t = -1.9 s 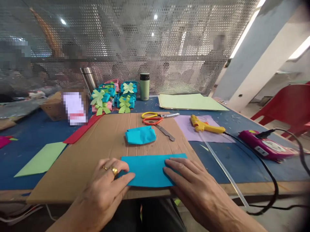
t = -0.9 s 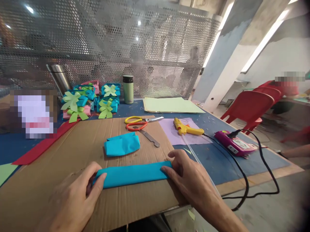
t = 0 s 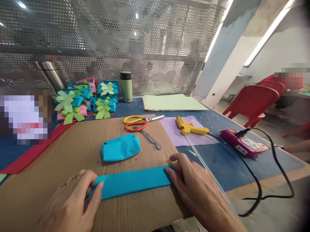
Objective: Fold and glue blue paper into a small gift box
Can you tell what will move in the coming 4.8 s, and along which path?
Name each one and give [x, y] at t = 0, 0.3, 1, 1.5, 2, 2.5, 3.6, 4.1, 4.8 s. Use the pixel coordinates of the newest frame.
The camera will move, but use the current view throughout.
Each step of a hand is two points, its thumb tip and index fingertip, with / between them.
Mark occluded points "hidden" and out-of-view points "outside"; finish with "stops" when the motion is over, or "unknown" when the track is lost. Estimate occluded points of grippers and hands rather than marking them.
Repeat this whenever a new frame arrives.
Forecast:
blue paper sheet folded into a strip: [133, 182] [139, 179] [141, 178] [141, 178] [139, 179] [137, 179] stops
left hand: [101, 181]/[94, 191] [95, 179]/[96, 163] [91, 183]/[100, 166] [89, 183]/[98, 166] [91, 183]/[97, 183] [89, 191]/[102, 191] unknown
right hand: [170, 167]/[170, 162] [167, 166]/[171, 161] [167, 167]/[170, 160] [167, 167]/[170, 160] [166, 167]/[170, 160] [167, 165]/[170, 162] [169, 168]/[169, 162] [169, 167]/[170, 164] [174, 164]/[173, 168]

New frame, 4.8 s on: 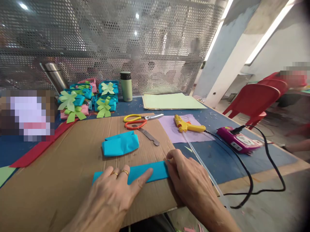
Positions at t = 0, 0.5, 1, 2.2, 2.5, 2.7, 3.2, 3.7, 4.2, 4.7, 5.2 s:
blue paper sheet folded into a strip: [135, 174] [136, 173] [136, 173] [151, 169] [142, 175] [138, 176] [135, 177] [135, 175] [136, 175] [128, 184] [130, 185]
left hand: [119, 190]/[146, 172] [120, 186]/[149, 171] [123, 179]/[150, 168] [154, 181]/[142, 191] [141, 189]/[130, 201] [130, 191]/[118, 203] [95, 200]/[75, 216] [94, 178]/[82, 192] [93, 184]/[88, 187] [72, 200]/[88, 189] [64, 223]/[89, 207]
right hand: [171, 159]/[170, 163] [153, 197]/[151, 188] [186, 186]/[182, 191] [163, 196]/[156, 183] [163, 194]/[156, 182] [164, 195]/[157, 180] [165, 197]/[156, 177] [165, 195]/[156, 175] [165, 195]/[156, 174] [169, 183]/[158, 167] [176, 180]/[162, 168]

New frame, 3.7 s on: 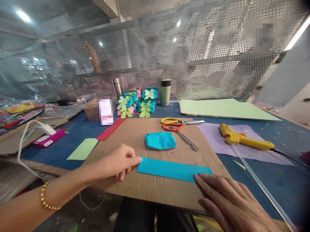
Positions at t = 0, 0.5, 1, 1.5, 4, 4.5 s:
blue paper sheet folded into a strip: [173, 171] [174, 170] [170, 172] [171, 174] [188, 181] [154, 171]
left hand: [141, 161]/[133, 168] [141, 164]/[138, 165] [133, 167]/[144, 162] [129, 178]/[143, 176] [156, 155]/[150, 160] [128, 160]/[128, 155]
right hand: [204, 201]/[194, 178] [204, 200]/[195, 178] [211, 188]/[198, 170] [220, 189]/[203, 171] [228, 220]/outside [195, 173]/[201, 189]

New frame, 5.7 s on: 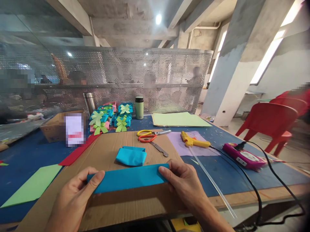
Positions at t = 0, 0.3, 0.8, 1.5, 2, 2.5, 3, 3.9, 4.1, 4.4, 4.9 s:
blue paper sheet folded into a strip: [130, 179] [138, 175] [146, 175] [148, 168] [151, 172] [132, 167] [141, 182] [136, 189] [136, 190] [134, 189] [128, 187]
left hand: [103, 172]/[101, 179] [131, 172]/[130, 160] [154, 162]/[150, 174] [151, 157]/[149, 167] [148, 161]/[150, 171] [133, 157]/[133, 168] [147, 157]/[143, 167] [139, 172]/[134, 188] [140, 171]/[134, 189] [139, 171]/[134, 186] [135, 170]/[129, 185]
right hand: [159, 167]/[168, 181] [157, 166]/[169, 181] [163, 164]/[175, 180] [161, 167]/[160, 172] [155, 173]/[155, 183] [189, 163]/[188, 171] [158, 183]/[160, 188] [157, 177]/[171, 195] [157, 177]/[174, 197] [159, 185]/[163, 199] [168, 181]/[167, 183]

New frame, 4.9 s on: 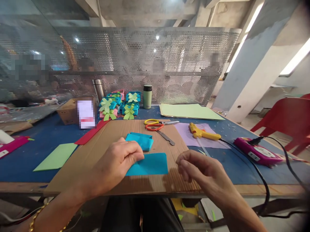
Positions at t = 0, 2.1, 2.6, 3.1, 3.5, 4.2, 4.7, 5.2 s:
blue paper sheet folded into a strip: [138, 166] [155, 167] [155, 168] [157, 171] [147, 161] [142, 163] [139, 166] [138, 168]
flat metal knife: [166, 137] [166, 137] [166, 137] [166, 137] [166, 137] [166, 137] [163, 137] [179, 154]
left hand: [144, 152]/[139, 165] [124, 142]/[121, 161] [124, 140]/[120, 157] [121, 141]/[128, 147] [120, 146]/[112, 158] [147, 173]/[151, 164] [146, 176]/[150, 170] [151, 174]/[154, 161]

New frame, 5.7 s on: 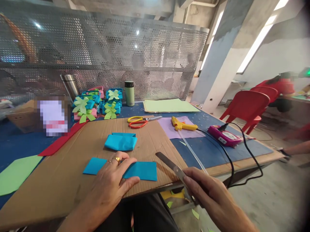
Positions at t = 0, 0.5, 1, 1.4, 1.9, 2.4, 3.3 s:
flat metal knife: [173, 168] [171, 171] [173, 170] [172, 172] [163, 181] [161, 181] [155, 185]
left hand: [137, 173]/[137, 162] [136, 174]/[139, 161] [135, 174]/[139, 162] [135, 173]/[139, 162] [134, 173]/[143, 167] [132, 172]/[143, 164] [132, 171]/[137, 158]
right hand: [184, 178]/[181, 184] [184, 180]/[174, 178] [185, 177]/[175, 173] [184, 179]/[174, 177] [176, 187]/[164, 179] [177, 188]/[162, 183] [166, 188]/[158, 187]

